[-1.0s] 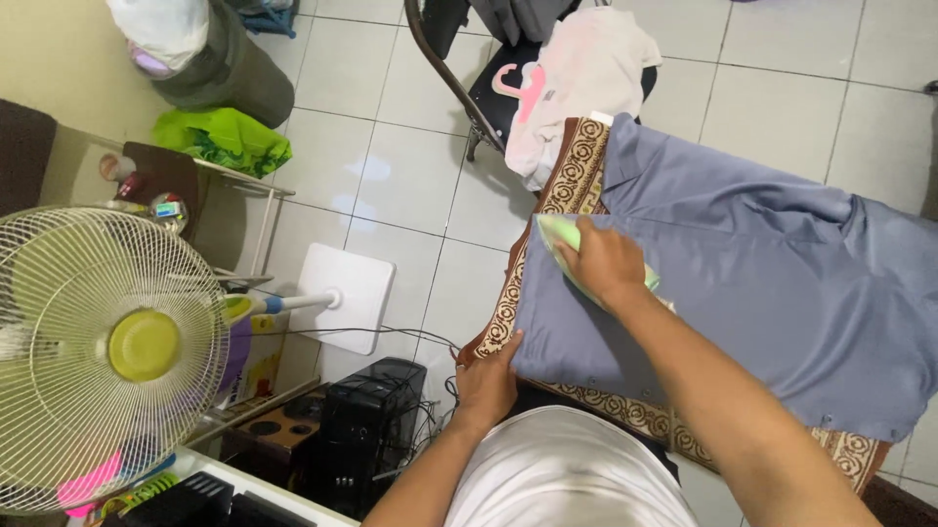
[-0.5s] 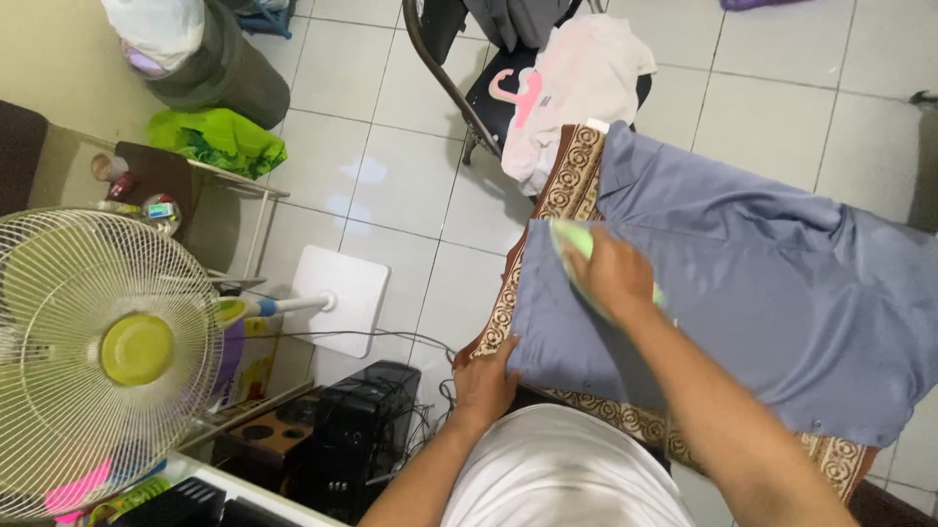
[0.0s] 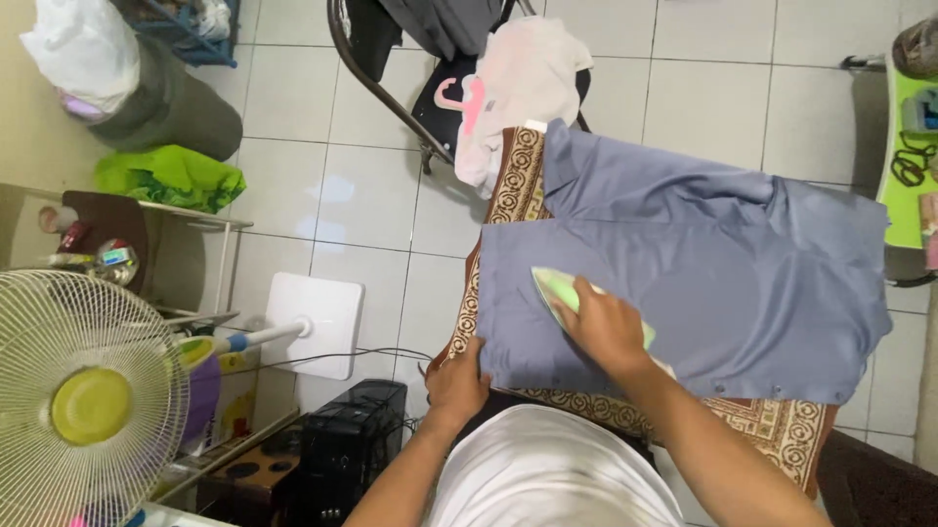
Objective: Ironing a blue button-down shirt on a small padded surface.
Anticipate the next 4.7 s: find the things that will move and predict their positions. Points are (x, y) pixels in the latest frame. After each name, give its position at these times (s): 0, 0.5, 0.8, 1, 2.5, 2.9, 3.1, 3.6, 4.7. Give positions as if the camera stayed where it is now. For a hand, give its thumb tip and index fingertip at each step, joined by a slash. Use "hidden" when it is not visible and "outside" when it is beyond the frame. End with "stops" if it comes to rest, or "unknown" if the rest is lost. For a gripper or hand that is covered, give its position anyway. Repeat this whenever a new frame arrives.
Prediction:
green and white clothes iron: (583, 309) (629, 310) (646, 312) (693, 292) (605, 329) (657, 296) (683, 295) (624, 306) (697, 287)
left hand: (486, 376)/(482, 346) (489, 376)/(483, 346) (490, 375)/(484, 345) (489, 376)/(484, 346) (482, 356)/(465, 334) (477, 355)/(465, 333) (475, 354)/(464, 338) (511, 345)/(497, 309) (489, 351)/(474, 316)
right hand: (559, 300)/(579, 291) (610, 294)/(634, 294) (634, 297)/(658, 298) (681, 272)/(708, 277) (599, 358)/(591, 349) (647, 316)/(646, 293) (668, 311)/(680, 290) (613, 305)/(632, 291) (687, 266)/(717, 260)

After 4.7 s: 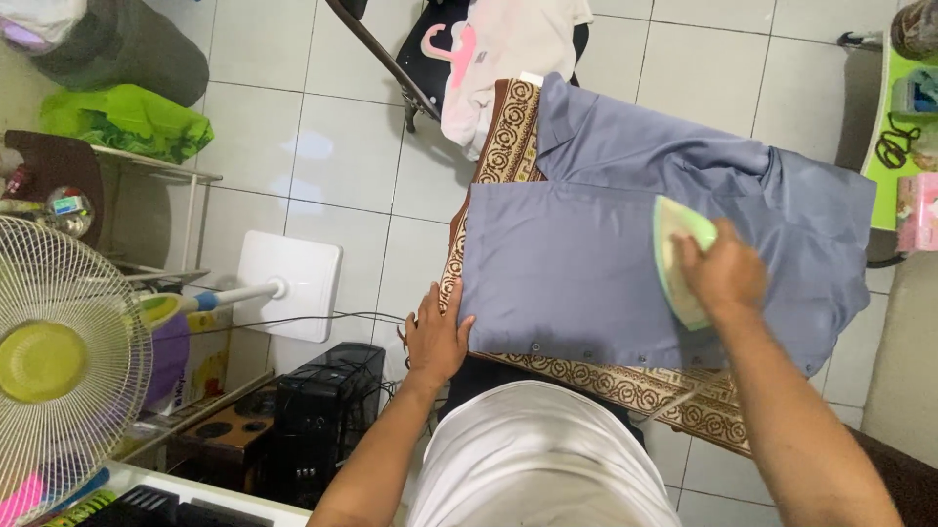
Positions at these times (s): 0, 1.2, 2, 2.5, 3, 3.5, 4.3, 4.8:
green and white clothes iron: (686, 261) (530, 277) (498, 246) (564, 278) (613, 245) (653, 264) (689, 267) (631, 283)
left hand: (471, 318)/(457, 282) (464, 325)/(443, 285) (455, 332)/(445, 289) (462, 326)/(465, 272) (475, 298)/(484, 272) (470, 308)/(483, 272) (482, 201)/(471, 198) (480, 286)/(459, 277)
right hand: (678, 238)/(708, 234) (519, 267)/(541, 262) (487, 237)/(510, 238) (558, 261)/(578, 267) (616, 230)/(635, 243) (662, 247)/(680, 264) (690, 262)/(711, 260) (618, 304)/(632, 288)

